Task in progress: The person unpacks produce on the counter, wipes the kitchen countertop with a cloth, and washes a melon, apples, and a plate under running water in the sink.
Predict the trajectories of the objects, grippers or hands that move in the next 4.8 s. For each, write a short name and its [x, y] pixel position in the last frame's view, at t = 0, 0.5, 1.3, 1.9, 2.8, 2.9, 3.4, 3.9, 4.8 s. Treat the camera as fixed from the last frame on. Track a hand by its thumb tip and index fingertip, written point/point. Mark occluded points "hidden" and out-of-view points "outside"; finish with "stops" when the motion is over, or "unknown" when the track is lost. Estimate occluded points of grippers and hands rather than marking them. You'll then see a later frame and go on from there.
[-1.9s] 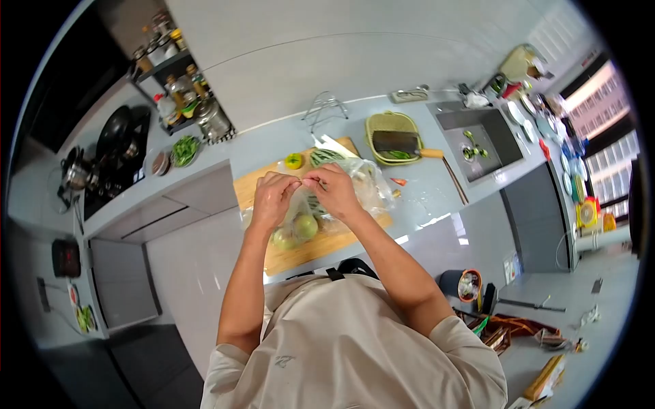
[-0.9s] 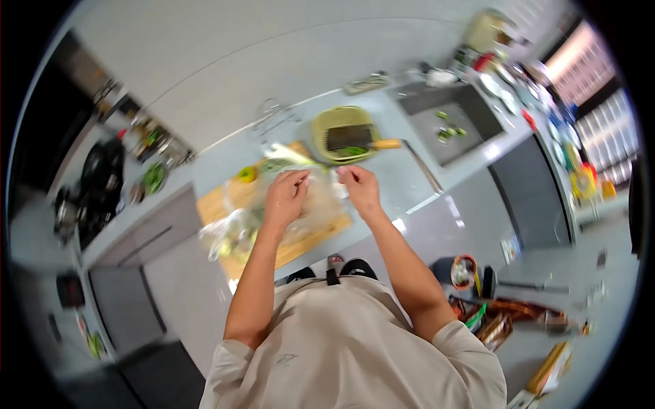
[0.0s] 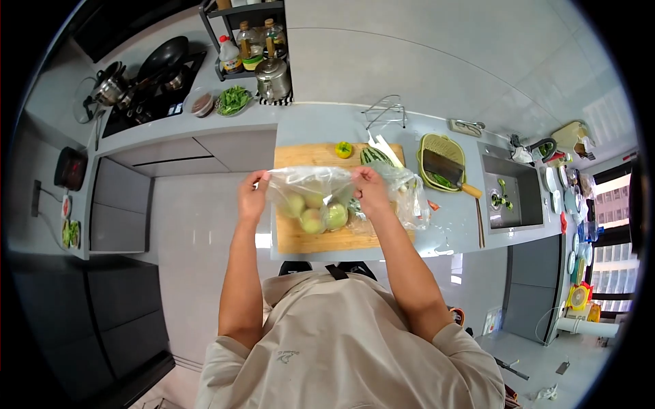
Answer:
green-pink peach: hidden hidden [321, 189] [321, 189] [319, 189] [319, 189] [319, 189] [317, 188] [333, 142]
left hand: [269, 176]/[270, 174] [269, 172]/[268, 166] [293, 200]/[293, 182] [300, 198]/[293, 183] [297, 210]/[312, 191] [300, 206]/[310, 190] [305, 199]/[288, 170] [302, 187]/[297, 174] [296, 187]/[300, 186]
right hand: [354, 172]/[355, 172] [368, 167]/[371, 165] [339, 212]/[336, 210] [336, 214]/[330, 214] [340, 166]/[343, 164] [330, 182]/[331, 179] [333, 194]/[329, 182] [320, 199]/[316, 179] [331, 155]/[345, 134]

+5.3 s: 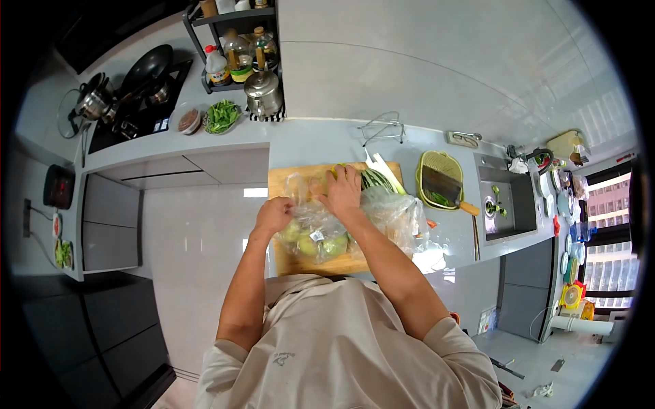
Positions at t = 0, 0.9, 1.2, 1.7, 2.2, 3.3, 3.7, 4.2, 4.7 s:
clear bag of green fruit: [314, 230] [323, 247] [333, 256] [337, 268] [335, 262] [324, 262] [328, 261] [326, 255] [325, 253]
left hand: [289, 212]/[293, 208] [254, 197]/[243, 187] [247, 202]/[223, 184] [285, 201]/[299, 205] [317, 202]/[313, 210] [304, 207]/[313, 223] [310, 236]/[318, 199] [293, 244]/[282, 244] [291, 236]/[295, 221]
right hand: [321, 195]/[331, 174] [380, 221]/[385, 211] [385, 223]/[382, 209] [382, 232]/[375, 218] [344, 229]/[333, 208] [331, 235]/[325, 220] [334, 233]/[323, 230] [359, 222]/[357, 220] [370, 217]/[373, 223]

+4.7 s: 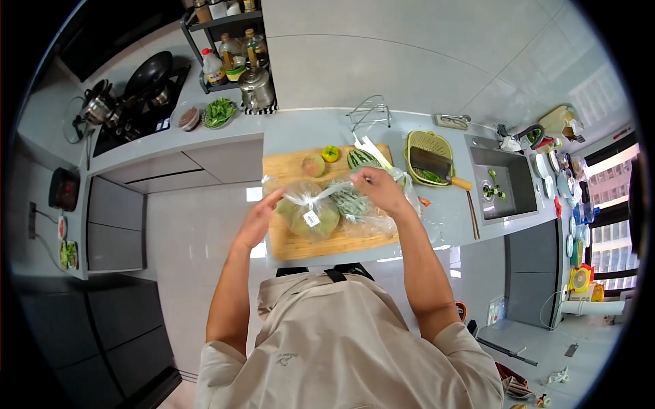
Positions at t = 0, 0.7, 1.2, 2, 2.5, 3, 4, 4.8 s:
left hand: [279, 204]/[284, 192] [293, 189]/[300, 194] [294, 188]/[298, 189] [299, 197]/[298, 189] [293, 218]/[293, 212] [255, 247]/[255, 238] [256, 262]/[258, 255] [131, 375]/[125, 372]
right hand: [353, 180]/[357, 187] [315, 199]/[317, 185] [310, 201]/[312, 194] [312, 196]/[308, 197] [332, 205]/[328, 195] [301, 228]/[294, 223] [307, 268]/[304, 264] [129, 358]/[126, 355]

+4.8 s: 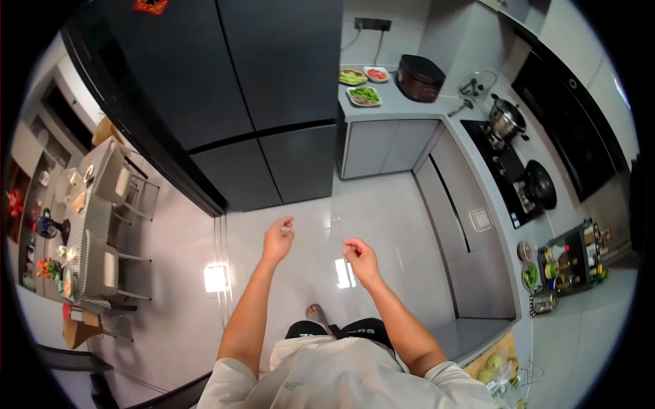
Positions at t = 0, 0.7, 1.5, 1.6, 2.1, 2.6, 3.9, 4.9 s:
dark fridge door with display panel: [287, 61] [287, 61] [289, 50] [286, 49] [370, 59] [368, 36] stops
dark fridge door with red decoration: [169, 72] [169, 72] [169, 72] [169, 72] [169, 72] [169, 72] [126, 109] [118, 84]
left hand: [292, 231]/[293, 219] [255, 110]/[248, 98] [251, 120]/[249, 103] [261, 127]/[263, 109] [278, 135]/[288, 118] [230, 109]/[222, 92] [164, 170]/[145, 162] [204, 95]/[200, 97]
right hand: [346, 250]/[345, 244] [279, 109]/[276, 120] [296, 133]/[296, 138] [307, 137]/[311, 141] [369, 149]/[372, 151] [257, 105]/[258, 104] [171, 139]/[171, 133] [228, 82]/[233, 84]

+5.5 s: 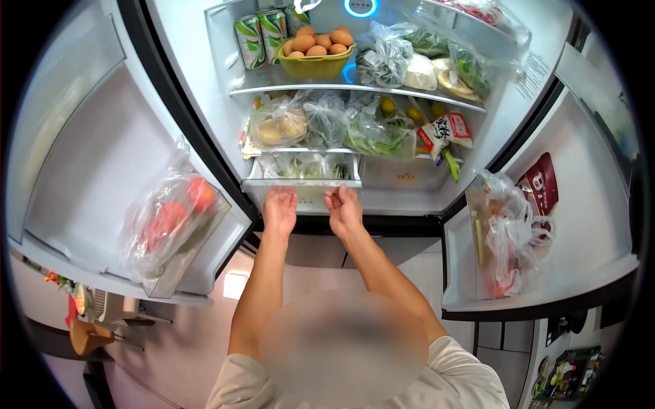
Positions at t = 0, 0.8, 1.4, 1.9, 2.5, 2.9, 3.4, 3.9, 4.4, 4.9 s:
clear bag of green fruit: outside outside outside outside outside outside outside outside outside [328, 347]
clear bag with striped melon: hidden hidden outside outside outside outside hidden outside outside [413, 363]
clear crisper drawer: [303, 184] [305, 202] stops
left hand: [285, 195]/[278, 184] [336, 255]/[332, 239] [470, 392]/[477, 390] outside outside outside outside outside outside [306, 362]/[304, 354]
right hand: [344, 185]/[339, 187] [384, 265]/[386, 257] outside/[477, 405] outside unknown

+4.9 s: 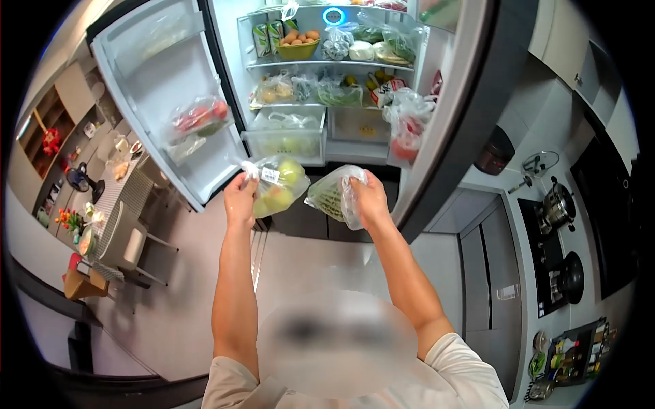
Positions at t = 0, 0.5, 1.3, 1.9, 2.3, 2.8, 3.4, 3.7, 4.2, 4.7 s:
clear bag of green fruit: [276, 184] [271, 105] [279, 114] [273, 111] [273, 111] [273, 111] hidden hidden hidden hidden
clear bag with striped melon: [337, 194] [312, 102] [304, 109] [294, 100] [294, 100] [294, 100] hidden hidden hidden hidden
dark fridge door with red decoration: [169, 102] [169, 102] [169, 102] [169, 102] [169, 102] [169, 102] [169, 102] [169, 102] [172, 111] [171, 116]
clear crisper drawer: [287, 137] [287, 137] [287, 137] [287, 137] [283, 133] [287, 130] [289, 123] stops
left hand: [257, 177]/[258, 173] [260, 97]/[259, 94] [273, 114]/[272, 105] [275, 127]/[280, 127] [259, 134]/[256, 124] [264, 135]/[260, 128] [265, 141]/[263, 126] [233, 168]/[231, 152] [174, 196]/[166, 182] [161, 176]/[159, 171]
right hand: [352, 177]/[348, 174] [323, 91]/[322, 87] [297, 115]/[303, 107] [282, 119]/[282, 114] [302, 126]/[303, 121] [305, 131]/[304, 125] [296, 132]/[294, 121] [252, 139]/[245, 132] [182, 164]/[173, 147] [192, 162]/[194, 145]

